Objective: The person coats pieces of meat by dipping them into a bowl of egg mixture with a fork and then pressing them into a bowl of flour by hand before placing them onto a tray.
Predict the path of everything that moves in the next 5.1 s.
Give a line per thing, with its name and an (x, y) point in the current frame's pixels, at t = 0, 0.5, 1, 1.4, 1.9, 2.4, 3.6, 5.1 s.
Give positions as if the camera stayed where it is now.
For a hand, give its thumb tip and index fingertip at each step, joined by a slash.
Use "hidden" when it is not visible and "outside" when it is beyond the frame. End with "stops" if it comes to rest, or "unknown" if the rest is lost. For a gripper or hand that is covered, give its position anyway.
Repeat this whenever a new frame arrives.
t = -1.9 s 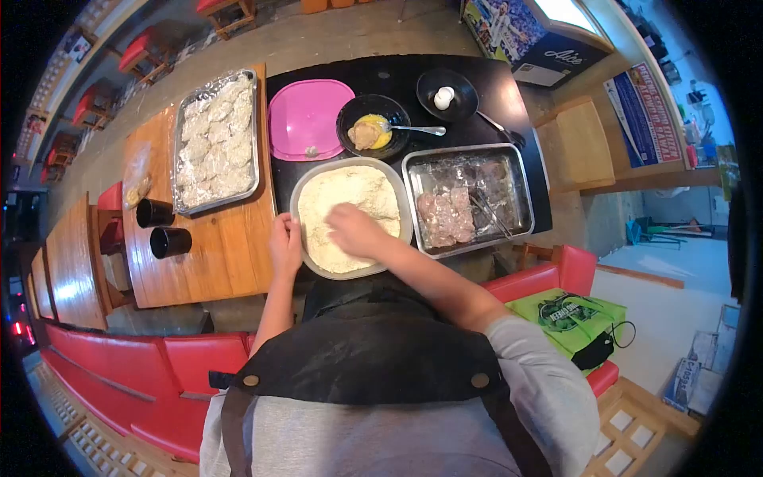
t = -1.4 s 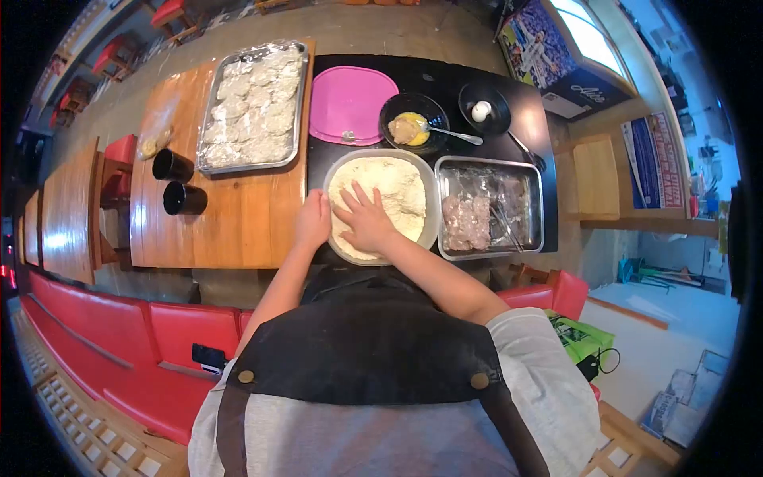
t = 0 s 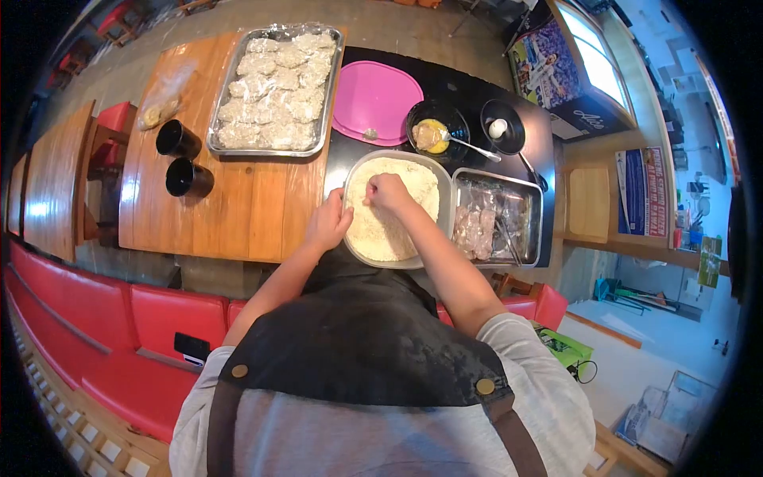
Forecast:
right hand: (364, 197)/(370, 197) (375, 191)/(382, 172) (391, 242)/(406, 223) (384, 213)/(390, 193) (372, 185)/(380, 184) (379, 231)/(403, 210) (378, 226)/(392, 211) (380, 223)/(392, 208)

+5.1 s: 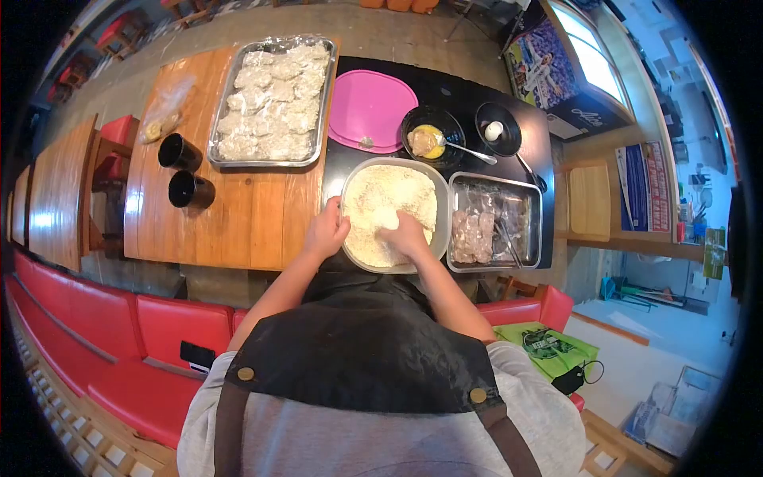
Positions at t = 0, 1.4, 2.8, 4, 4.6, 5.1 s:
left hand: (348, 215)/(341, 197) (350, 226)/(339, 221) stops
right hand: (378, 230)/(389, 215) (378, 246)/(396, 221) (376, 206)/(381, 186) (382, 243)/(393, 225) (369, 209)/(369, 210) (376, 223)/(386, 210)

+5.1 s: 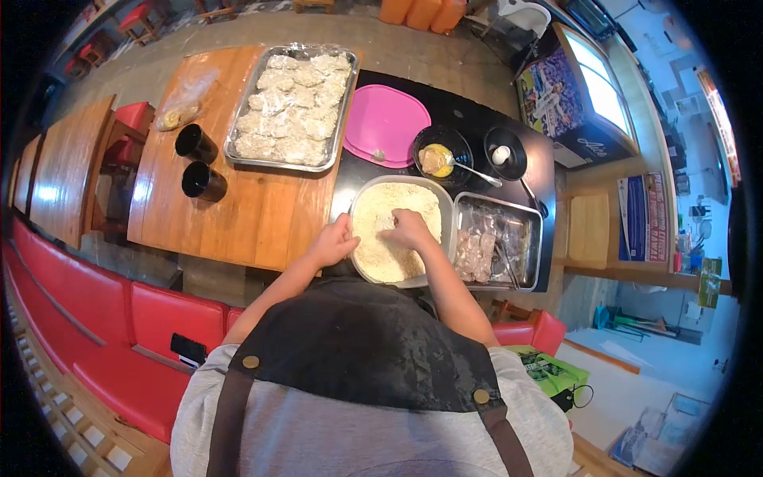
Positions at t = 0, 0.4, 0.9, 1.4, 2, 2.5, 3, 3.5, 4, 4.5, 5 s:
flour-coated piece of meat: (385, 223) (393, 229) (370, 166) (240, 137) (251, 143) stops
right hand: (382, 234)/(392, 222) (398, 232)/(401, 224) (379, 165)/(382, 155) (243, 137)/(241, 127) (345, 142)/(351, 144) (388, 250)/(384, 232) (408, 247)/(424, 220) (398, 268)/(420, 226) (389, 235)/(392, 223) (372, 240)/(374, 242) (406, 263)/(427, 236)

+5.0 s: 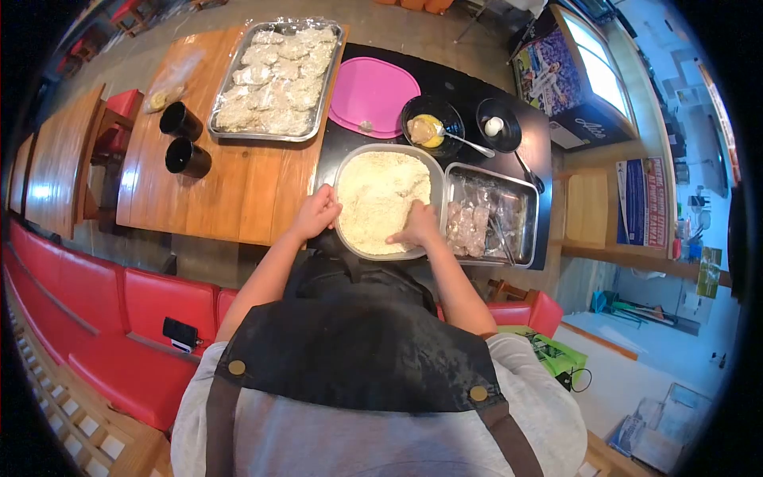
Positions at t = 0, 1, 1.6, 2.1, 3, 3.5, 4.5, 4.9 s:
flour-coated piece of meat: (371, 200) (371, 200) (371, 200) (371, 200) (371, 200) (373, 197) (377, 191) (333, 129)
right hand: (394, 235)/(417, 207) (373, 221)/(377, 198) (383, 236)/(406, 213) (353, 190)/(354, 187) (368, 217)/(381, 199) (367, 190)/(368, 174) (383, 190)/(377, 179) (344, 126)/(337, 112)

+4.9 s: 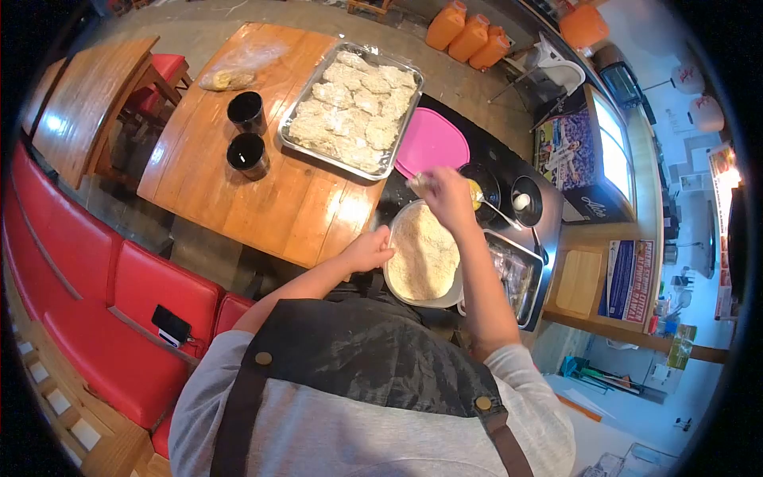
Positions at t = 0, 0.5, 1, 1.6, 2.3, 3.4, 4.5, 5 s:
flour-coated piece of meat: (420, 185) (340, 138) stops
left hand: (392, 249)/(383, 243) (389, 249)/(382, 240) (389, 250)/(383, 242) (392, 245)/(387, 241) (398, 233)/(390, 232) (403, 231)/(395, 229) (394, 229)/(386, 227) (394, 231)/(385, 228)
right hand: (429, 185)/(426, 170) (344, 133)/(340, 119) (378, 129)/(384, 120) (427, 260)/(427, 255) (421, 253)/(433, 235) (419, 256)/(437, 230) (433, 235)/(432, 236) (434, 265)/(433, 262)

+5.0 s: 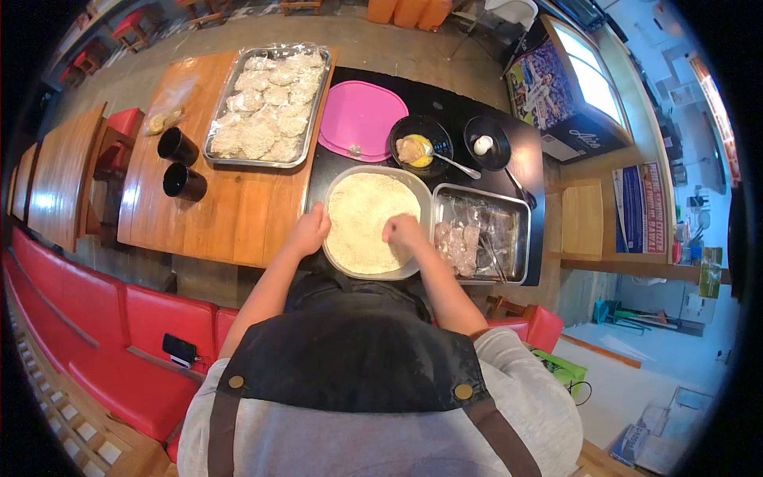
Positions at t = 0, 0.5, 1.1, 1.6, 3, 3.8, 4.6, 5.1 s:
flour-coated piece of meat: hidden (389, 223) (369, 211) hidden hidden hidden hidden (368, 219)
right hand: (389, 235)/(386, 232) (391, 229)/(386, 208) (391, 234)/(396, 204) (355, 209)/(359, 208) (352, 224)/(353, 222) (364, 201)/(365, 196) (375, 245)/(397, 226) (361, 214)/(369, 199)

